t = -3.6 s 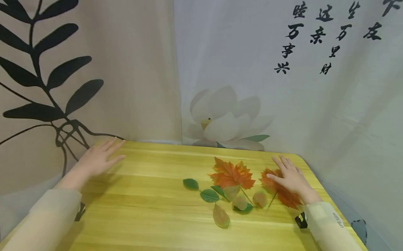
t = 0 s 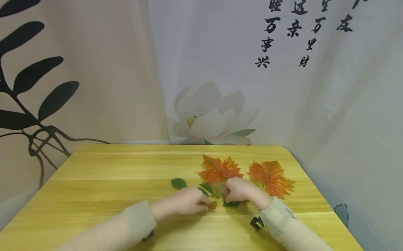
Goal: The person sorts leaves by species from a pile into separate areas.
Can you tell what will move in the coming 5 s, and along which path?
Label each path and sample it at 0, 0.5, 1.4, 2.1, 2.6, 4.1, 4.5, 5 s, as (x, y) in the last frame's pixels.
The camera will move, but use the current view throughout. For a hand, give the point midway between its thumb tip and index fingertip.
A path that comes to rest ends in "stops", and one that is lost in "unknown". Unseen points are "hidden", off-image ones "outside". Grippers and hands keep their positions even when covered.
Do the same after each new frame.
small orange-green leaf: (212, 205) (210, 196) (199, 183) (173, 169) (143, 152) (106, 163) stops
left hand: (206, 208) (203, 197) (195, 181) (172, 162) (140, 145) (104, 159) (103, 163) (104, 166)

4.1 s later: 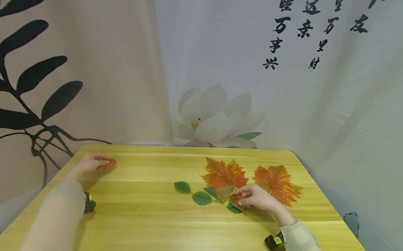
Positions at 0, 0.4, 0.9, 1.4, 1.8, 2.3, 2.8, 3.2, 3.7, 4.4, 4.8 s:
small orange-green leaf: (237, 200) (237, 200) (236, 200) (237, 197) (238, 195) (237, 189) (238, 184) (238, 183) (222, 178) (182, 170) (167, 164)
left hand: (107, 160) (106, 164) (106, 167) (109, 167) stops
right hand: (232, 198) (232, 197) (231, 196) (232, 194) (232, 192) (232, 187) (234, 181) (234, 180) (218, 175) (178, 167) (162, 160)

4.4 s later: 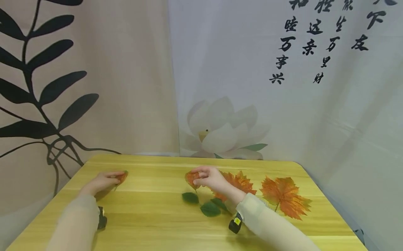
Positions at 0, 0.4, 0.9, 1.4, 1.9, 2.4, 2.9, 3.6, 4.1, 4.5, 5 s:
small orange-green leaf: (192, 179) (176, 173) (155, 171) (146, 172) (142, 177) (139, 179) (139, 180) (136, 177) stops
left hand: (119, 177) (120, 176) (120, 178) (120, 178) (120, 178) (120, 177) (121, 177) (121, 174) (118, 174) (111, 169) (125, 153)
right hand: (188, 176) (171, 169) (151, 168) (143, 169) (137, 174) (134, 179) (133, 181) (131, 176) (133, 170) (147, 168) (192, 164)

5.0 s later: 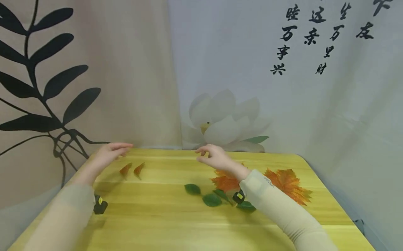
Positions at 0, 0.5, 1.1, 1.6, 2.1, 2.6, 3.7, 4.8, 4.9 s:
small orange-green leaf: (234, 196) (234, 196) (234, 196) (234, 196) (234, 198) (231, 196) (225, 186) (223, 186) (222, 185)
small orange-green leaf: (259, 200) (259, 200) (259, 200) (259, 200) hidden hidden (267, 194) stops
left hand: (127, 146) (175, 155) (222, 174) (237, 187) (235, 195) (232, 190) (225, 183) (223, 182) (222, 181)
right hand: (192, 157) (229, 167) (250, 190) (252, 195) (252, 200) (255, 203) (257, 185) stops

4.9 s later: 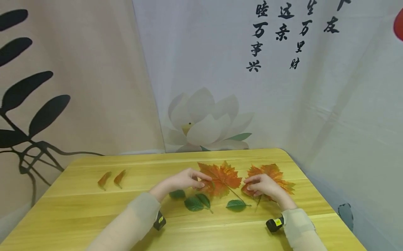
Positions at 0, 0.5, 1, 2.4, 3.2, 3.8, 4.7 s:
small orange-green leaf: (205, 185) (197, 177) (188, 173) (146, 164) (142, 177) stops
left hand: (205, 183) (198, 174) (186, 170) (143, 161) (138, 174) (138, 178) (134, 178)

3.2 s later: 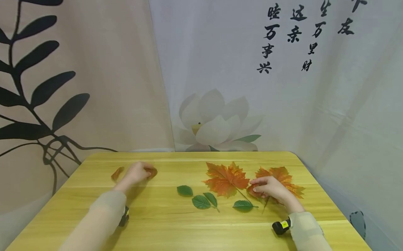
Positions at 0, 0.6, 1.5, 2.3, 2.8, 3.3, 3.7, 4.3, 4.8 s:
small orange-green leaf: (254, 191) (255, 190) (254, 186) (220, 165) (207, 164) (185, 165) (175, 169) (165, 174) (160, 174)
right hand: (248, 185) (248, 184) (246, 181) (213, 161) (201, 160) (181, 160) (170, 165) (160, 172) (158, 174)

